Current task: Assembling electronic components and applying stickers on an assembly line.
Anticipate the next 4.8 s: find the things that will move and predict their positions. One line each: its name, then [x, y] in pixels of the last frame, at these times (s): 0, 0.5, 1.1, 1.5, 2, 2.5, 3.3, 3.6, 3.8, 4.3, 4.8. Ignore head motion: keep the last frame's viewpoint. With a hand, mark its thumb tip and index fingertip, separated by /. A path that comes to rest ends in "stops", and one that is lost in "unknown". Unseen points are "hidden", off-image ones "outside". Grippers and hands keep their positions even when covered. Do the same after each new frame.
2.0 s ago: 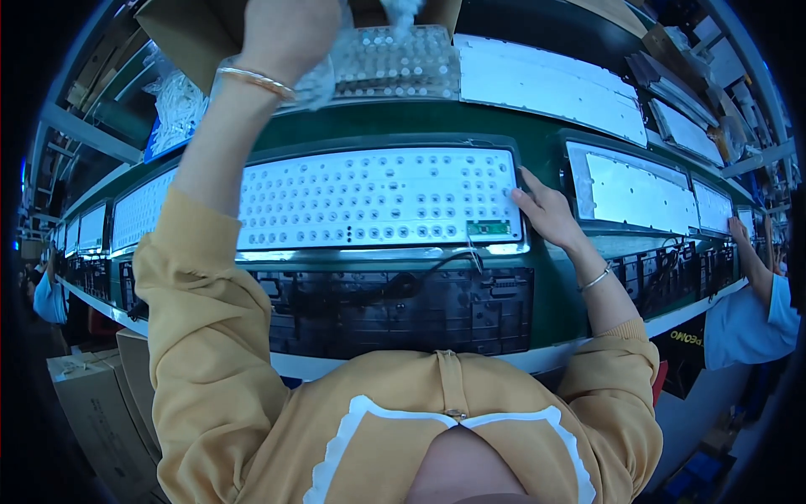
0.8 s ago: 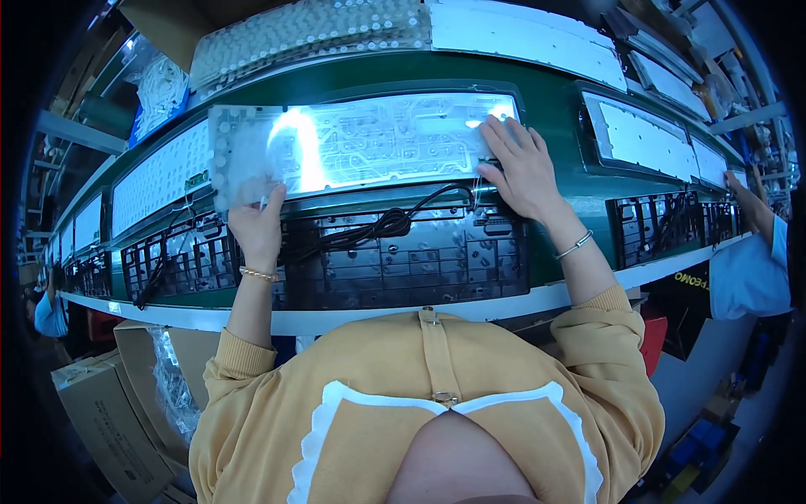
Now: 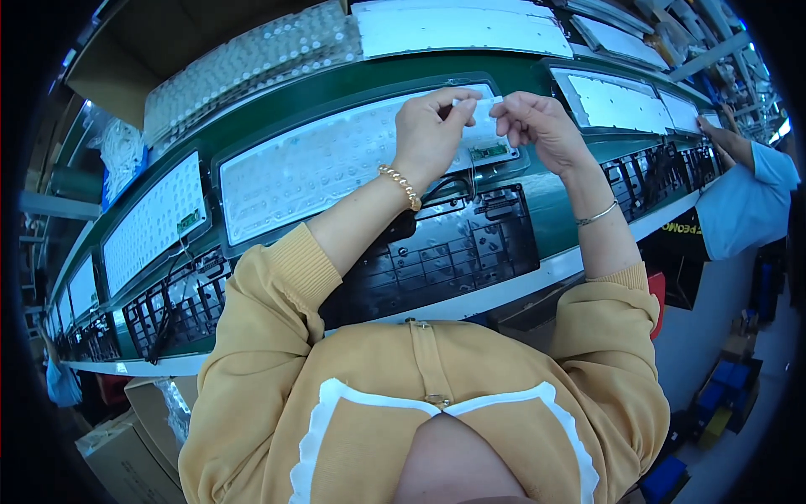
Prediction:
white metal backplate: hidden hidden hidden [416, 32] [400, 33] [372, 44] outside [338, 155] [330, 184] [309, 192] [309, 192]
small white strip: [479, 103] [499, 135] [495, 141] hidden hidden hidden hidden hidden hidden hidden hidden
left hand: [467, 107]/[474, 91] [481, 140]/[487, 132] [464, 163]/[475, 142] [367, 235]/[365, 167] [312, 259]/[293, 194] [302, 258]/[293, 202] [303, 121]/[308, 95] [224, 118]/[214, 83] [210, 144]/[207, 111] [113, 209]/[115, 208] [120, 204]/[122, 204]
right hand: [500, 109]/[493, 118] [508, 125]/[507, 133] [511, 139]/[514, 136] [374, 76]/[387, 64] [346, 71]/[354, 59] [309, 81]/[327, 68] unknown

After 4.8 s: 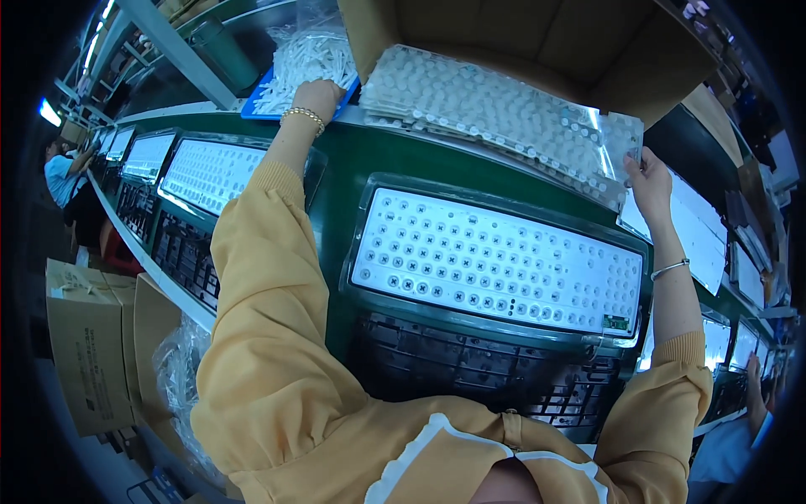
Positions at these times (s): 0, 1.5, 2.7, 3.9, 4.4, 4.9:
translucent keyboard membrane sheet: [510, 113] [521, 232] [478, 239] stops
white metal backplate: hidden hidden hidden [584, 160] [579, 153] [569, 145]
left hand: [332, 98]/[333, 100] [415, 236]/[384, 247] [573, 282]/[575, 280] [385, 230]/[397, 197] [374, 262]/[390, 238] [394, 195]/[401, 188]
right hand: [629, 159]/[627, 160] [625, 251]/[626, 249] [599, 284]/[599, 284] [518, 227]/[541, 212] [488, 139]/[512, 129] [482, 127]/[495, 116]

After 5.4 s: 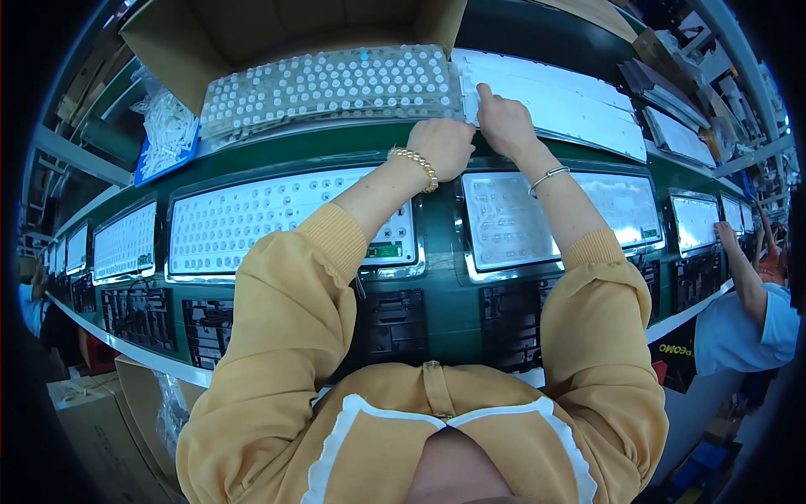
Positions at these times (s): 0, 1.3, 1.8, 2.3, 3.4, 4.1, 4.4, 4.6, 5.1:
translucent keyboard membrane sheet: [327, 86] [283, 102] [214, 112] [292, 217] [277, 220] stops
white metal backplate: [557, 107] [607, 228] [599, 234] stops
white metal backplate: hidden hidden hidden hidden hidden hidden [289, 123] [289, 123] [328, 114]
left hand: [462, 147]/[463, 133] [327, 78]/[328, 64] [70, 152]/[70, 141] [195, 255]/[186, 239] [365, 239]/[376, 230] [355, 265]/[369, 241] [353, 282]/[361, 259] [359, 312]/[371, 287] [219, 316]/[201, 260]
right hand: [486, 108]/[487, 98] [527, 161]/[532, 153] [390, 162]/[384, 142] [414, 219]/[426, 207] [401, 232]/[404, 238] [412, 242]/[421, 236] [358, 166]/[371, 159] [315, 140]/[320, 98] [347, 116]/[338, 59]

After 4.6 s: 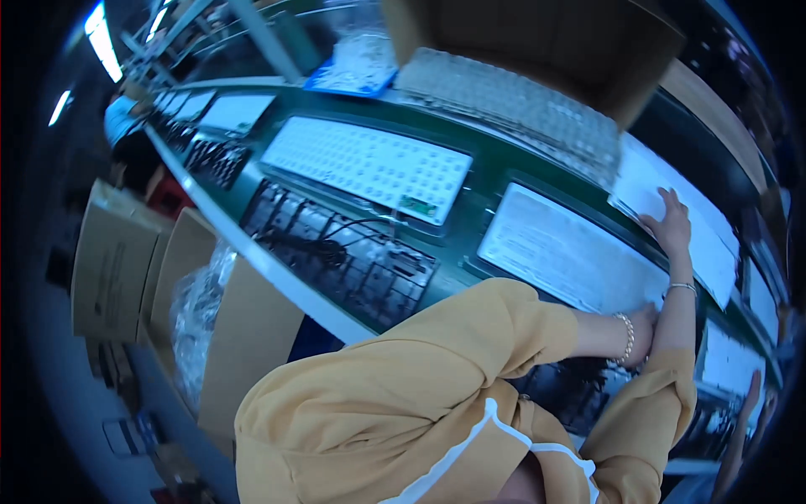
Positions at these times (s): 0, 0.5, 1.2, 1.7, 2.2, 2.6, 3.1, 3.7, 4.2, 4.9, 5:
white metal backplate: [678, 217] [675, 215] [667, 126] [474, 114] [369, 232] [377, 236] [392, 248] [592, 243] [630, 314] stops
white metal backplate: hidden hidden [671, 131] [496, 110] [374, 242] [371, 244] [370, 246] [305, 216] [270, 185] stops
left hand: [643, 359]/[650, 344] [517, 320]/[554, 260] [584, 170]/[579, 101] [434, 127]/[451, 131] [333, 218]/[333, 217] [328, 221]/[329, 221] [322, 223]/[322, 222] [257, 167]/[262, 167] [253, 135]/[258, 135] [278, 60]/[281, 62] [286, 57]/[289, 60]
right hand: [647, 218]/[661, 192] [659, 212]/[669, 167] [688, 94]/[685, 54] [499, 193]/[478, 146] [366, 236]/[369, 236] [363, 234]/[368, 242] [370, 230]/[378, 238] [581, 172]/[607, 200] [604, 213]/[612, 199] [448, 185]/[460, 191] [431, 173]/[441, 177]

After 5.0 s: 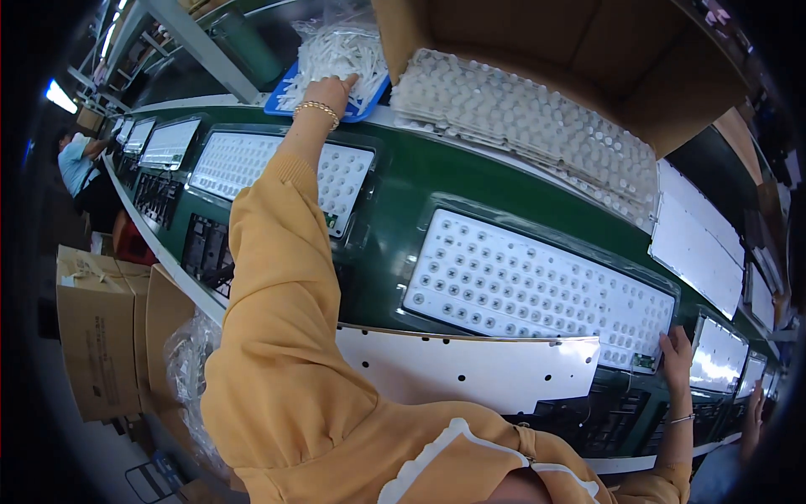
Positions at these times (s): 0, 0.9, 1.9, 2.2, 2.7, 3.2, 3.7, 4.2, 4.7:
translucent keyboard membrane sheet: [531, 126] [524, 117] [567, 222] [559, 256] [534, 255] [521, 245] [556, 248] stops
bunch of small white strips: hidden [353, 91] [452, 313] [482, 234] [441, 322] [410, 382] [445, 443] [673, 433] [713, 377]
left hand: [340, 90]/[342, 93] [362, 48]/[364, 48] [448, 235]/[486, 229] [489, 239]/[476, 214] [446, 307]/[458, 294] [413, 370]/[444, 363] [444, 435]/[480, 427] [667, 450]/[653, 445] [709, 399]/[701, 399]
right hand: [659, 332]/[661, 330] [656, 174]/[659, 165] [696, 390]/[697, 386] [676, 382]/[677, 377] [670, 363]/[671, 355] [627, 362]/[648, 339] [619, 405]/[638, 377] [667, 449]/[669, 437] [712, 398]/[706, 400]

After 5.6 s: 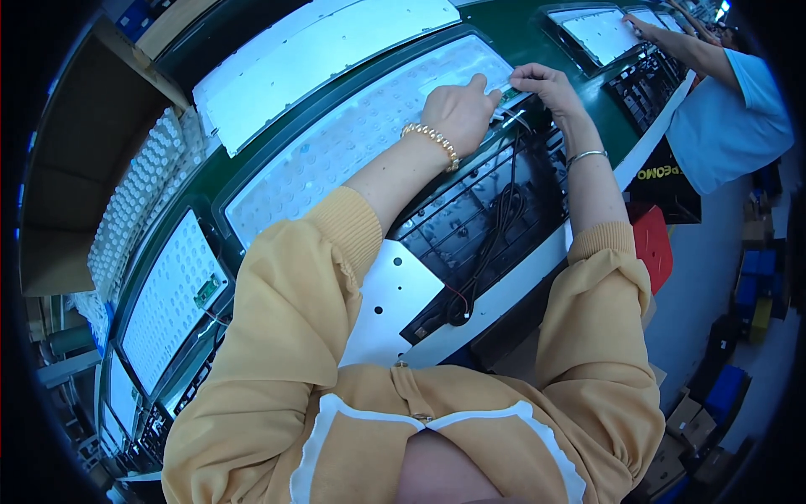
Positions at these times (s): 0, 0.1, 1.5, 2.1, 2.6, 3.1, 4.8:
translucent keyboard membrane sheet: hidden hidden hidden [115, 289] [115, 289] [115, 289] [119, 264]
white metal backplate: [384, 309] [384, 309] [288, 417] [257, 436] [212, 372] [178, 347] [141, 476]
small white strip: [506, 88] [489, 92] hidden hidden hidden hidden hidden
left hand: [477, 106]/[488, 100] [458, 113]/[465, 104] [208, 461]/[208, 454] [157, 448]/[153, 445] [150, 433]/[143, 429] [144, 431]/[139, 427] unknown
right hand: [514, 80]/[512, 78] [504, 81]/[502, 79] [220, 413]/[202, 393] [210, 461]/[201, 456] [124, 383]/[132, 389] [126, 345]/[127, 356] [122, 438]/[118, 421]

